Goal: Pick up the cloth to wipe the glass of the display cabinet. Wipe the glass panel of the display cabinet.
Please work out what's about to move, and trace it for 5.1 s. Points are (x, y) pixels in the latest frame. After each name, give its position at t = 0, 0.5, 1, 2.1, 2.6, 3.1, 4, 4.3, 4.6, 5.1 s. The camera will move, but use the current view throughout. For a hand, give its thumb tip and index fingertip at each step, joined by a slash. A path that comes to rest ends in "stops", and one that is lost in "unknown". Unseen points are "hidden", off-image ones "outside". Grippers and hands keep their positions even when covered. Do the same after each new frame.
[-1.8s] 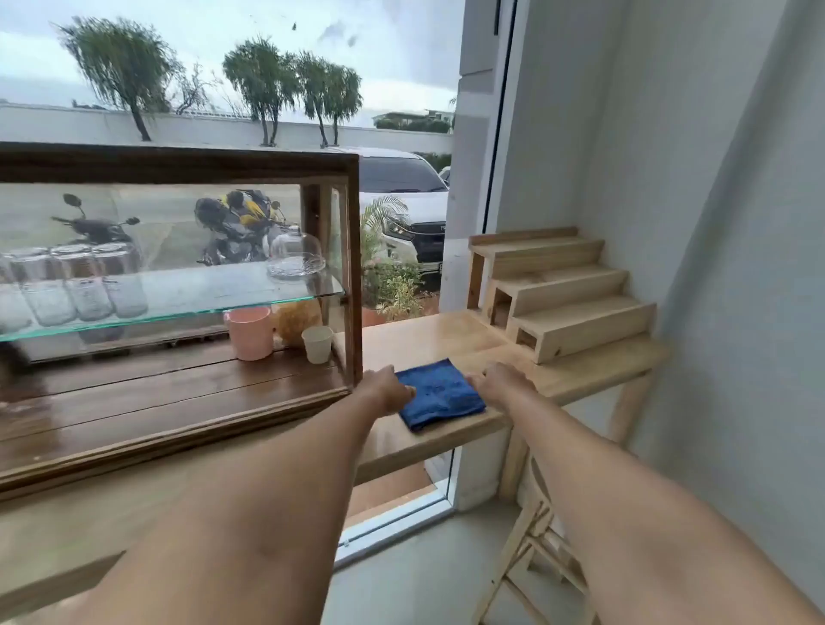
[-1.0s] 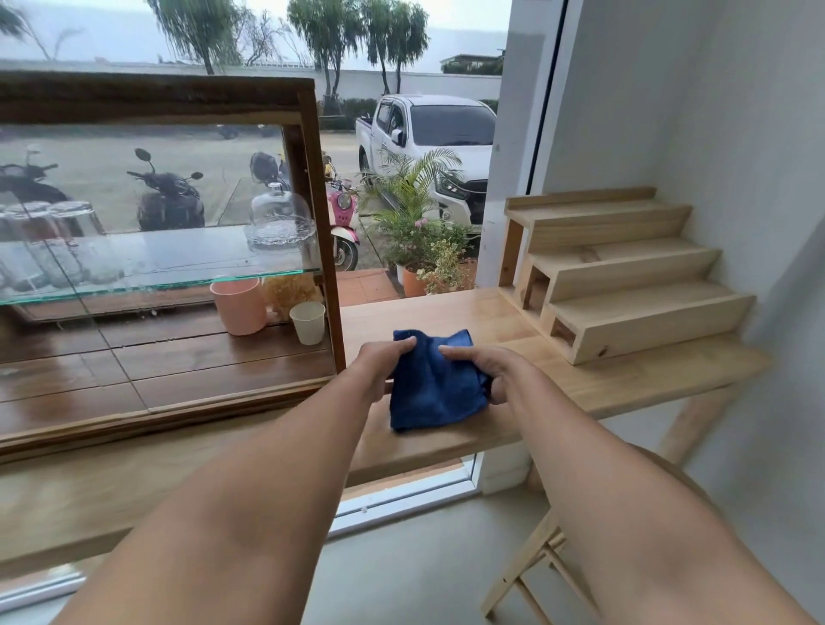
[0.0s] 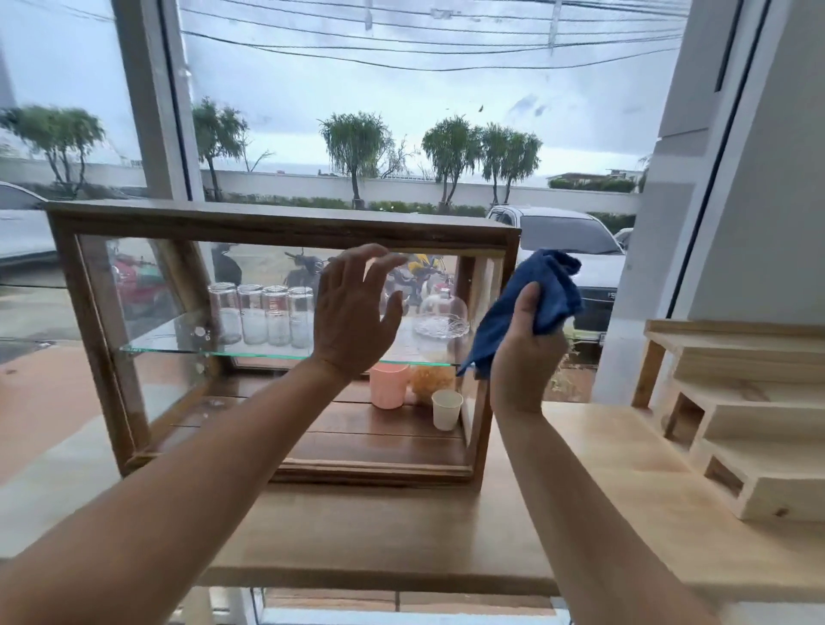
blue cloth: (531, 299) (478, 287) (377, 303) (385, 311) (385, 312) (343, 323) (397, 333) (385, 447) (448, 291) (461, 310)
left hand: (392, 291)/(396, 258) (319, 311)/(304, 254) (313, 314)/(300, 260) (303, 326)/(288, 275) (295, 324)/(287, 274) (288, 326)/(282, 279) (302, 361)/(304, 315) (319, 365)/(325, 321) (327, 360)/(327, 312) (348, 350)/(341, 297)
right hand: (533, 286)/(527, 283) (428, 304)/(463, 271) (348, 339)/(343, 294) (351, 336)/(342, 296) (367, 337)/(346, 296) (342, 342)/(312, 314) (391, 355)/(362, 327) (370, 468)/(358, 443) (434, 317)/(411, 272) (447, 341)/(430, 299)

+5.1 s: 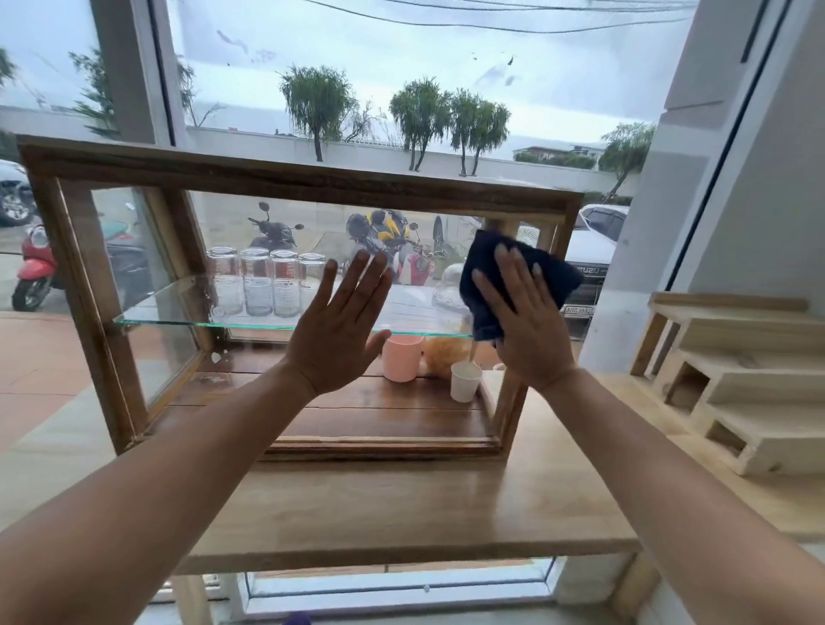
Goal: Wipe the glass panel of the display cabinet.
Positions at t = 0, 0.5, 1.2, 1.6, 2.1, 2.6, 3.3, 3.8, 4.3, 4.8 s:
blue cloth: (516, 281) (489, 411) (477, 387) (453, 436) (453, 374) (510, 277) (432, 259) (386, 407) (376, 374) (364, 359)
left hand: (388, 323)/(384, 265) (380, 362)/(382, 305) (373, 362)/(379, 309) (373, 363)/(381, 309) (370, 362)/(376, 306) (358, 344)/(341, 274) (330, 353)/(310, 272) (324, 360)/(311, 275) (317, 367)/(309, 274) (316, 368)/(306, 281)
right hand: (494, 313)/(481, 268) (486, 444)/(468, 399) (481, 409)/(451, 381) (454, 464)/(425, 444) (458, 392)/(429, 363) (482, 286)/(508, 240) (411, 277)/(395, 233) (373, 425)/(348, 396) (370, 391)/(335, 364) (362, 375)/(325, 348)

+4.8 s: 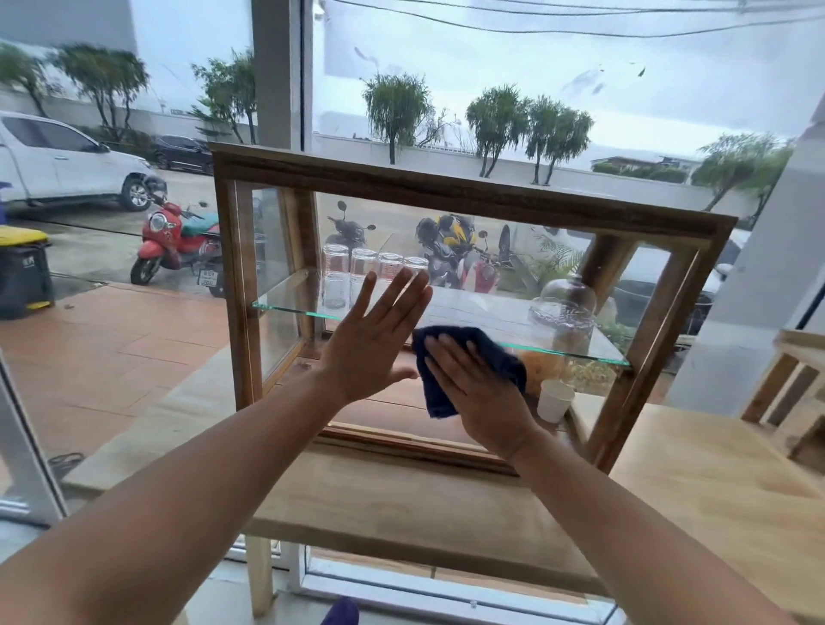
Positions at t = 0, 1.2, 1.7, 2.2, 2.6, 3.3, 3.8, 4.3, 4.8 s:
blue cloth: (467, 366) (414, 329) (361, 369) (354, 359) (340, 337) (336, 312) (329, 323) (321, 287) (309, 291)
left hand: (418, 369)/(422, 285) (336, 360)/(329, 279) (309, 344)/(286, 257) (291, 350)/(282, 271) (276, 312)/(259, 243) (264, 229)/(260, 171) (251, 228)/(253, 176) (262, 299)/(228, 218) (270, 355)/(229, 276)
right hand: (463, 381)/(430, 351) (420, 347)/(383, 308) (363, 381)/(337, 364) (355, 370)/(329, 352) (343, 349)/(310, 327) (340, 321)/(308, 298) (328, 333)/(300, 311) (322, 296)/(288, 270) (306, 303)/(272, 281)

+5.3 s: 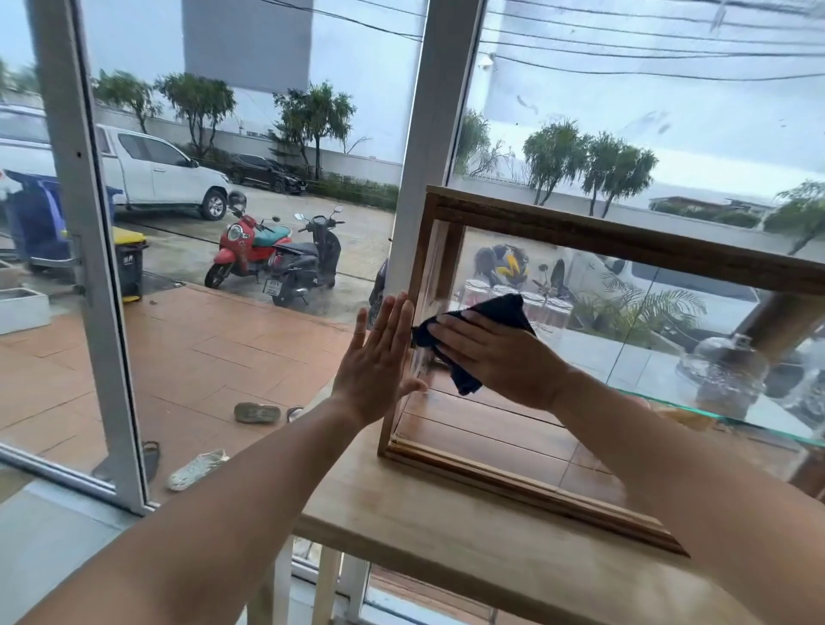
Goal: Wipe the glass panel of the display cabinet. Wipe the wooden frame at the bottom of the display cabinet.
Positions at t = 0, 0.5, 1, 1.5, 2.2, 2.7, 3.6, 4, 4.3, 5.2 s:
blue cloth: (474, 336) (501, 379) (510, 443) (473, 449) (457, 412) (495, 434) (583, 382) (595, 406) (572, 463) (707, 448)
left hand: (427, 387)/(403, 306) (429, 384)/(405, 303) (460, 322)/(460, 255) (435, 351)/(447, 293) (418, 352)/(443, 305) (416, 351)/(442, 305) (453, 446)/(482, 371) (455, 446)/(487, 376) (457, 447)/(487, 377) (520, 465)/(559, 394)
right hand: (474, 350)/(442, 327) (503, 393)/(468, 371) (498, 477)/(471, 434) (468, 469)/(444, 437) (445, 428)/(426, 395) (494, 453)/(467, 421) (582, 408)/(556, 360) (603, 420)/(568, 383) (571, 483)/(540, 451) (704, 466)/(675, 427)

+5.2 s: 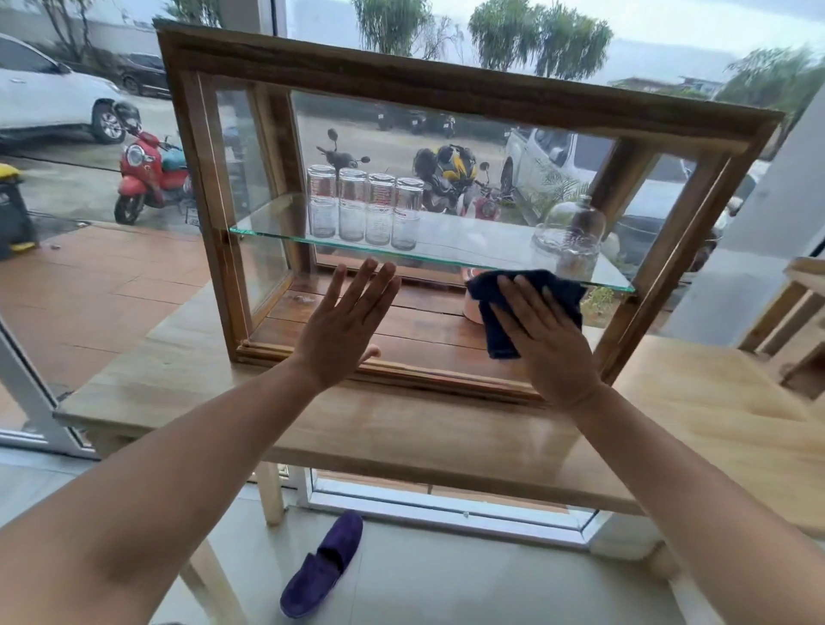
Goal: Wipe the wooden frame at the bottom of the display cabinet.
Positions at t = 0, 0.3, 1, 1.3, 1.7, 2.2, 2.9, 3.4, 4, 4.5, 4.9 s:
blue cloth: (526, 307) (512, 376) (408, 385) (370, 379) (400, 387) (374, 387) (320, 397) (545, 444) (622, 459) (635, 454) (519, 450)
left hand: (373, 350)/(389, 274) (372, 351)/(389, 275) (281, 353)/(293, 286) (285, 355)/(292, 289) (273, 385)/(260, 336) (265, 390)/(260, 349) (248, 394)/(254, 365) (399, 428)/(396, 393) (436, 429)/(438, 398) (434, 428)/(438, 396) (439, 432)/(442, 399)
right hand: (524, 324)/(498, 292) (516, 393)/(483, 371) (400, 397)/(374, 371) (357, 390)/(336, 363) (389, 403)/(364, 371) (357, 412)/(341, 371) (279, 421)/(282, 384) (496, 429)/(512, 410) (568, 439)/(582, 420) (594, 451)/(594, 424) (476, 468)/(472, 429)

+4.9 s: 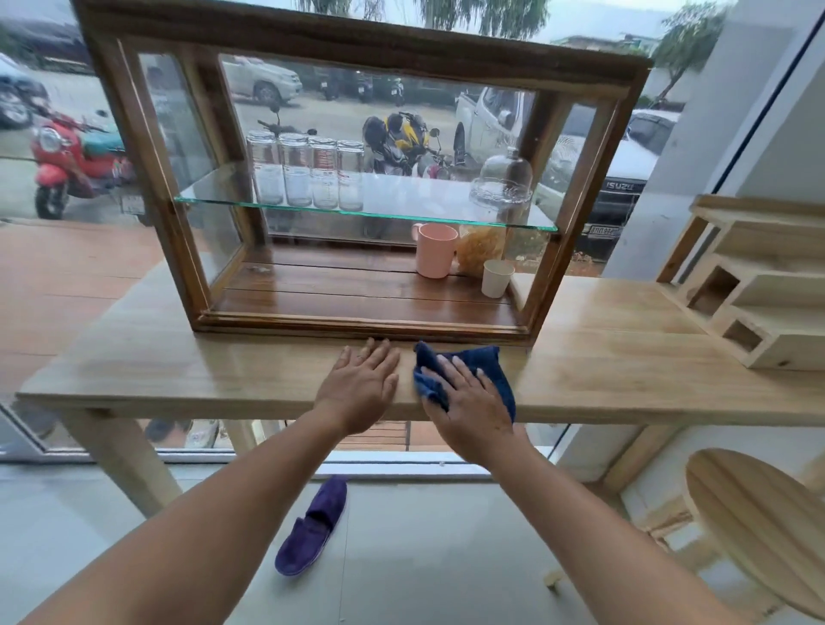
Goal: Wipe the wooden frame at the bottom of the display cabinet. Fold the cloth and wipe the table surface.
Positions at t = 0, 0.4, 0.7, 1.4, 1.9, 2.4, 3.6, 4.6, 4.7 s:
blue cloth: (464, 376) (529, 374) (366, 364) (396, 363) (290, 334) (422, 343) (539, 370) (615, 386) (614, 386)
left hand: (394, 371)/(396, 343) (264, 366)/(278, 339) (204, 353)/(215, 330) (213, 357)/(213, 313) (220, 354)/(214, 312) (283, 355)/(247, 316) (497, 321)/(515, 334) (578, 354)/(584, 313) (578, 351)/(585, 319)
right hand: (427, 394)/(423, 365) (481, 358)/(503, 354) (310, 358)/(342, 337) (365, 362)/(377, 351) (280, 360)/(267, 326) (402, 369)/(394, 332) (556, 345)/(539, 348) (622, 340)/(627, 338) (621, 346)/(625, 344)

